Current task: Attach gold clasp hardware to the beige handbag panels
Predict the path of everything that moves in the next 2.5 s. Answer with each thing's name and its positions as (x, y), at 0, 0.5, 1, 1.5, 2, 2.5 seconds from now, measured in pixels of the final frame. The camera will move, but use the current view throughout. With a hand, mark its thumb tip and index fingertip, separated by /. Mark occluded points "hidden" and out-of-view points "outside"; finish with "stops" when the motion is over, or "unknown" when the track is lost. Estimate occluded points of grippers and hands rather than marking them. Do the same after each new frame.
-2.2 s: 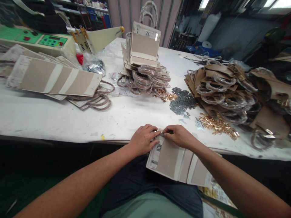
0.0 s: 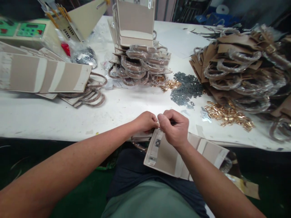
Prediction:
metal hand tool: (173, 122) (166, 118) (161, 119) (168, 123) (170, 124) (175, 128)
right hand: (161, 115)/(165, 126) (153, 113)/(157, 113) (149, 115)/(157, 124) (163, 113)/(170, 125) (167, 115)/(173, 127) (171, 114)/(176, 126)

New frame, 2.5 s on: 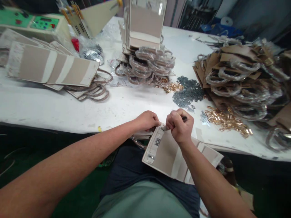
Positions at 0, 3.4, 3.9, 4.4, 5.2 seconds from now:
beige handbag panel: (179, 157) (145, 27) stops
beige handbag panel: (52, 67) outside hidden hidden outside
metal hand tool: (176, 123) hidden hidden hidden (168, 201)
left hand: (160, 123)/(158, 124) outside unknown

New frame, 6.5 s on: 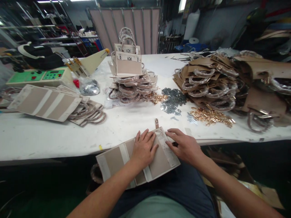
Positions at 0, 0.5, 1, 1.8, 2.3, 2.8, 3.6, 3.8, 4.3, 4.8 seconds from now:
metal hand tool: (175, 144) (170, 137) (167, 138) (184, 114) (182, 112) (173, 138) (171, 138) (170, 139) (170, 139) (173, 139)
small silver backing plate: hidden hidden hidden hidden (178, 114) (164, 141) (164, 145) stops
left hand: (157, 145)/(157, 135) (159, 143)/(158, 132) (158, 143)/(158, 131) (158, 143)/(157, 131) (159, 144)/(158, 132) (160, 144)/(159, 132) (159, 145)/(159, 132) (160, 145)/(159, 132) (163, 145)/(159, 132) (163, 145)/(159, 132)
right hand: (171, 143)/(166, 136) (165, 138)/(162, 132) (163, 137)/(160, 130) (180, 115)/(179, 114) (180, 116)/(180, 115) (166, 141)/(165, 139) (165, 143)/(165, 144) (164, 143)/(165, 144) (165, 142)/(164, 143) (167, 143)/(167, 144)

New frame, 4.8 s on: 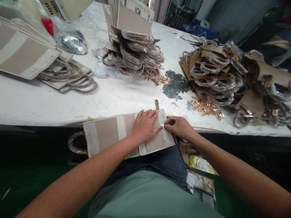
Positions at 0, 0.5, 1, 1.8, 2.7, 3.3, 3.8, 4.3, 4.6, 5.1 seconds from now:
metal hand tool: (172, 122) (173, 119) (179, 98) (179, 98) (167, 108) (167, 108) (165, 110) (174, 102) (179, 109) (188, 112)
small silver backing plate: hidden hidden hidden (175, 102) (159, 113) stops
right hand: (166, 126)/(165, 126) (167, 121)/(167, 122) (177, 100)/(176, 98) (177, 101)/(175, 101) (160, 111)/(161, 112) (160, 112)/(159, 111) (161, 113)/(160, 114) (167, 106)/(166, 105) (181, 110)/(174, 101) (189, 113)/(182, 106)

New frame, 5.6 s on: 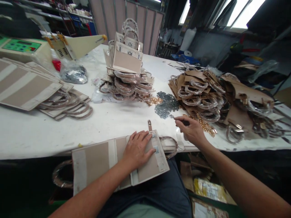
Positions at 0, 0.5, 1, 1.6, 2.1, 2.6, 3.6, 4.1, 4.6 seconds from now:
beige handbag panel: (121, 162) (123, 162) (124, 163) (123, 163) (123, 165) (123, 162) (126, 163) stops
metal hand tool: (185, 122) (163, 131) (158, 130) (145, 136) (154, 134) (160, 130) (169, 143) stops
left hand: (153, 150)/(153, 136) (155, 151)/(153, 136) (156, 150)/(152, 135) (153, 150)/(152, 134) (156, 151)/(152, 137) (156, 150)/(152, 135) (155, 140)/(149, 134) (161, 180)/(160, 155) (158, 179)/(161, 154)
right hand: (176, 123)/(174, 121) (170, 114)/(170, 120) (152, 121)/(154, 128) (134, 135)/(145, 142) (149, 123)/(156, 135) (158, 120)/(163, 132) (171, 131)/(175, 141) (173, 130)/(177, 141) (174, 131)/(178, 141)

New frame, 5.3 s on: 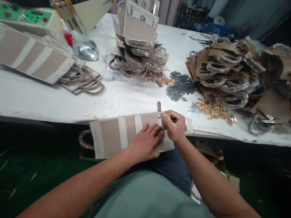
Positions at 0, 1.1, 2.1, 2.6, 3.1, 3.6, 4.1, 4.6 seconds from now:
beige handbag panel: (132, 135) (132, 135) (150, 182) (159, 138) (156, 132) (149, 128) stops
metal hand tool: (171, 121) (185, 131) (242, 126) (215, 118) (203, 115) (185, 118) (183, 116) (171, 90)
left hand: (159, 154)/(166, 134) (159, 155)/(165, 136) (106, 158)/(118, 113) (136, 103)/(154, 106) (136, 103)/(152, 107) (136, 103)/(137, 102) (138, 108)/(145, 106) (145, 115)/(144, 108)
right hand: (163, 113)/(168, 125) (185, 119)/(188, 133) (224, 114)/(219, 88) (193, 106)/(180, 111) (193, 106)/(188, 105) (179, 103)/(176, 105) (173, 102)/(172, 104) (176, 59)/(172, 70)

